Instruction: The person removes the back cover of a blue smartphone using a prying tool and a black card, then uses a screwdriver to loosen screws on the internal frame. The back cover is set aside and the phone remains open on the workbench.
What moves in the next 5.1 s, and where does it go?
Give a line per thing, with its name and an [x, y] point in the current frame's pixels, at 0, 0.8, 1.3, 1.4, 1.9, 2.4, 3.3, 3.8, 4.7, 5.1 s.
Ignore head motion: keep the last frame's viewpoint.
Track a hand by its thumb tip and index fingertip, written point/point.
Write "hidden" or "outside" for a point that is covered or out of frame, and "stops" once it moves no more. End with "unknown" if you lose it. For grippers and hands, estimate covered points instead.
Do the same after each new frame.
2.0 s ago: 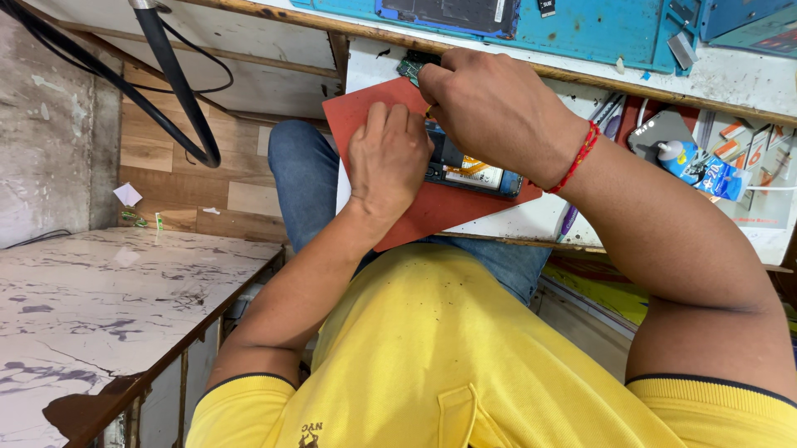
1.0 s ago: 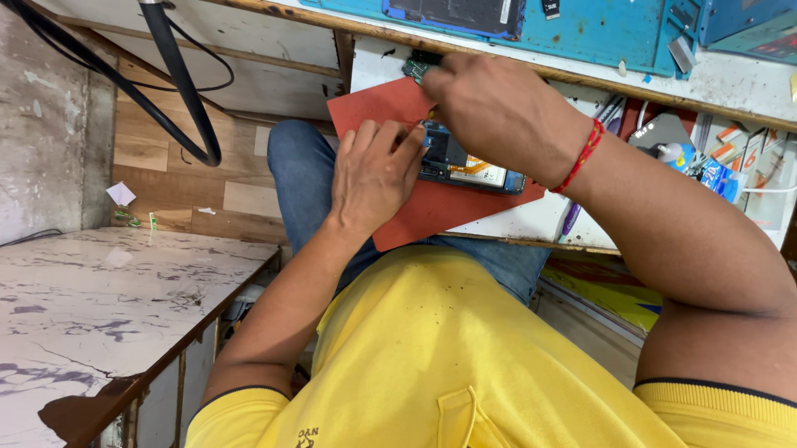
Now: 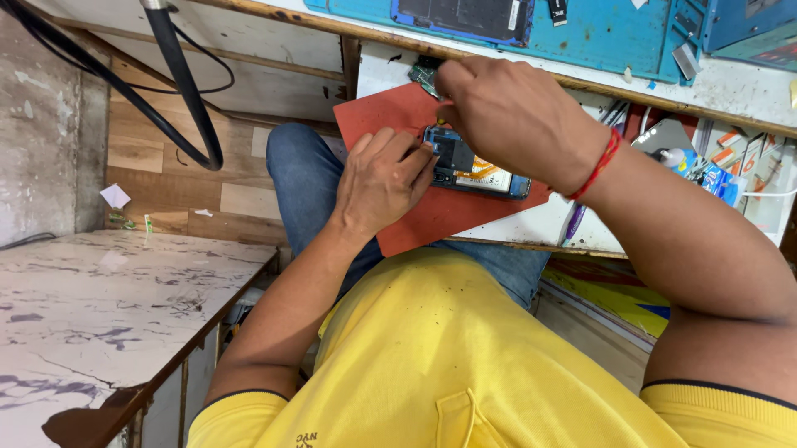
yellow and black screwdriver: [443, 113] [462, 113] [520, 141] [522, 150] [516, 160] [516, 166] [495, 173] [478, 165] [474, 157] [478, 153]
left hand: [432, 161]/[428, 154] [423, 127]/[422, 119] [430, 125]/[422, 126] [428, 124]/[422, 122] [422, 132]/[418, 128] [427, 3]/outside [444, 197]/[441, 131] [439, 200]/[445, 131] [437, 192]/[437, 141] [425, 185]/[425, 178]
right hand: [446, 119]/[457, 98] [463, 119]/[464, 102] [518, 144]/[534, 134] [525, 153]/[542, 144] [516, 167]/[532, 164] [514, 169]/[531, 167] [495, 178]/[516, 183] [498, 183]/[492, 173] [480, 157]/[495, 139] [483, 160]/[493, 141]

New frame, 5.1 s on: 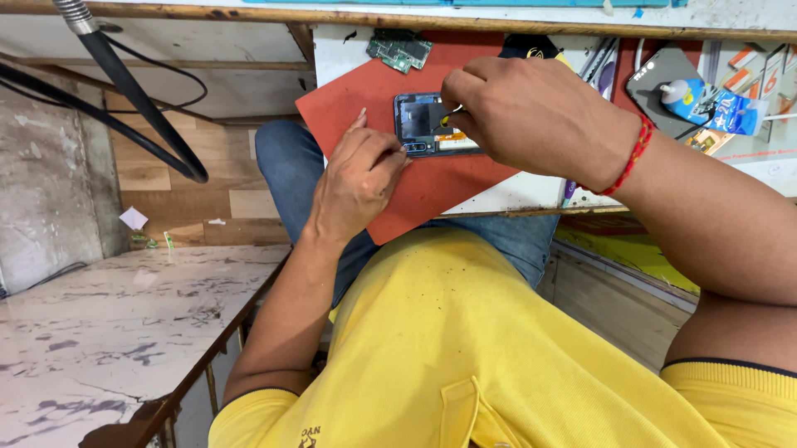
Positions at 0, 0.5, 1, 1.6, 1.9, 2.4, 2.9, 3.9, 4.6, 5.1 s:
yellow and black screwdriver: [450, 118] [447, 121] [445, 124] [449, 119] [453, 121] [447, 122] [453, 123] [507, 111] [511, 117] [508, 120]
left hand: [406, 160]/[404, 154] [389, 154]/[399, 141] [396, 144]/[396, 134] [404, 149]/[400, 140] [402, 148]/[399, 141] [425, 144]/[423, 128] [433, 143]/[431, 127] [437, 127]/[428, 122] [426, 115]/[421, 106] [368, 11]/outside
right hand: [456, 125]/[464, 102] [449, 124]/[465, 105] [447, 123]/[463, 109] [454, 122]/[461, 109] [475, 117]/[475, 111] [460, 114]/[461, 88] [459, 120]/[464, 98] [510, 116]/[518, 91] [520, 119]/[533, 111] [518, 123]/[531, 116]

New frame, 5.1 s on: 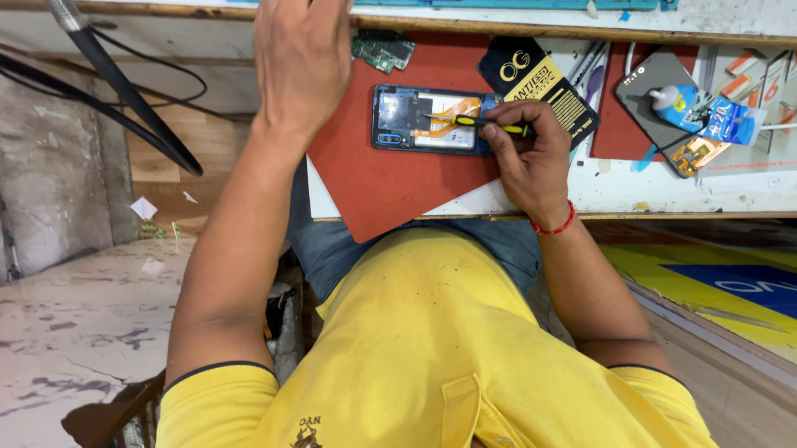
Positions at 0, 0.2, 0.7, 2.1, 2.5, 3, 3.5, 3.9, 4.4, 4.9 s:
yellow and black screwdriver: [481, 123] [475, 144] [451, 149] [400, 143] [393, 147] [381, 142] [378, 138] [387, 138] [415, 147] [486, 122]
left hand: [334, 13]/[345, 0] [395, 147]/[392, 104] [391, 153]/[380, 121] [381, 157]/[367, 125] [381, 157]/[367, 126] [380, 156]/[368, 123] [382, 156]/[370, 124] [388, 165]/[382, 143] [387, 154]/[396, 147] [403, 148]/[393, 141]
right hand: [491, 126]/[503, 120] [483, 143]/[499, 139] [453, 151]/[470, 154] [424, 160]/[412, 146] [420, 160]/[414, 144] [402, 151]/[396, 131] [398, 149]/[384, 119] [396, 144]/[387, 120] [436, 149]/[425, 138] [485, 132]/[503, 119]

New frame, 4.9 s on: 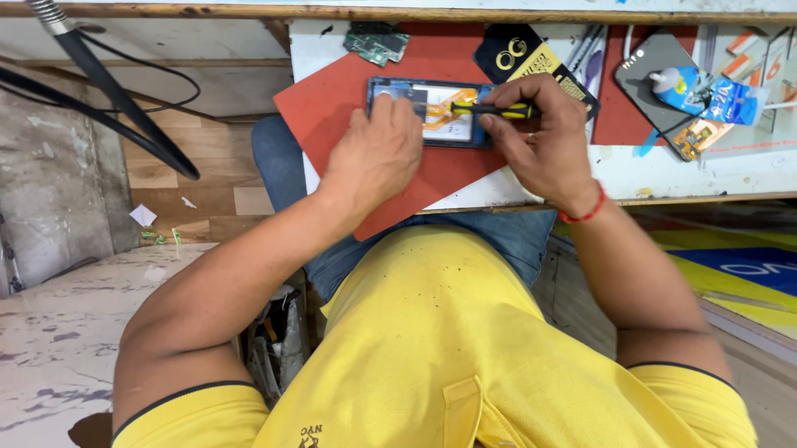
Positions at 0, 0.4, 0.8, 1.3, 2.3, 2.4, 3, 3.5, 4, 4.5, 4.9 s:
yellow and black screwdriver: [488, 109] [472, 116] [445, 136] [438, 137] [421, 130] [399, 124] [409, 127] [461, 121] [474, 115] [465, 119] [454, 101]
opened blue smartphone: [432, 113] [433, 108] [423, 105] [421, 104] [416, 105] [419, 106] [418, 110] [426, 111] [427, 110] [422, 108] [421, 94]
left hand: [404, 140]/[394, 134] [391, 144]/[387, 131] [382, 137]/[377, 127] [379, 137]/[372, 126] [377, 138]/[370, 126] [378, 137]/[373, 129] [387, 142]/[391, 132] [405, 129]/[393, 125] [393, 134]/[386, 135] [386, 144]/[372, 123] [394, 137]/[381, 109]
right hand: [487, 120]/[505, 105] [476, 126]/[490, 120] [447, 139]/[460, 136] [441, 143]/[449, 137] [421, 142]/[429, 122] [419, 136]/[413, 124] [436, 132]/[420, 123] [472, 131]/[473, 120] [479, 123]/[492, 114] [480, 108]/[509, 73] [452, 97]/[500, 82]

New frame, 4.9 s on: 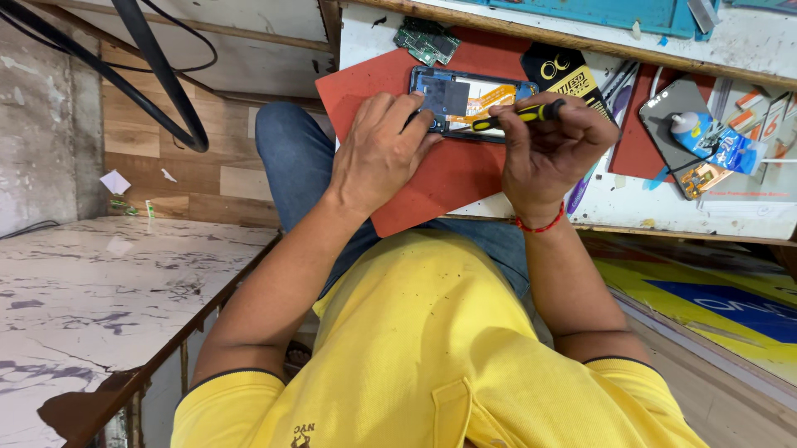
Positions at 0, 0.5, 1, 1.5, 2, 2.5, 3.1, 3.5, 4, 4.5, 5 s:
yellow and black screwdriver: [511, 117] [498, 122] [483, 122] [471, 124] [458, 120] [488, 109] [536, 114] [535, 100] stops
left hand: [436, 142]/[430, 113] [435, 140]/[427, 115] [436, 139]/[428, 112] [434, 140]/[426, 116] [435, 142]/[424, 120] [433, 141]/[436, 134] [442, 131]/[438, 120] [433, 129]/[427, 121] [444, 133]/[444, 129] [446, 134]/[437, 130] [445, 128]/[436, 125]
right hand: [506, 113]/[564, 107] [490, 122]/[539, 121] [459, 134]/[498, 116] [474, 141]/[476, 125] [469, 126]/[467, 114] [496, 116]/[503, 100] [543, 117]/[563, 112] [540, 105]/[557, 99] stops

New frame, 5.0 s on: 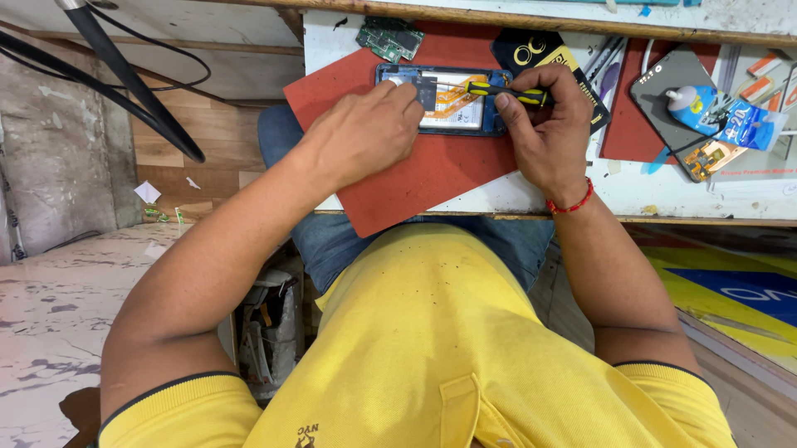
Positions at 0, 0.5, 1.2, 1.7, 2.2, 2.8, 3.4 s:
yellow and black screwdriver: [496, 91] [496, 91] [492, 87] [482, 81] [483, 85] [399, 134] [359, 130]
opened blue smartphone: [442, 101] [443, 101] [437, 107] [433, 108] [433, 108] [424, 101] [420, 101]
left hand: [407, 125]/[399, 122] [404, 129]/[399, 120] [416, 155]/[405, 147] [377, 51]/[373, 35] [344, 5]/[333, 6] [358, 138]/[352, 126] [357, 139]/[347, 126]
right hand: [503, 94]/[519, 88] [503, 94]/[520, 88] [504, 97]/[515, 95] [495, 99]/[490, 95] [495, 98]/[494, 91] [406, 142]/[408, 134] [364, 145]/[383, 135]

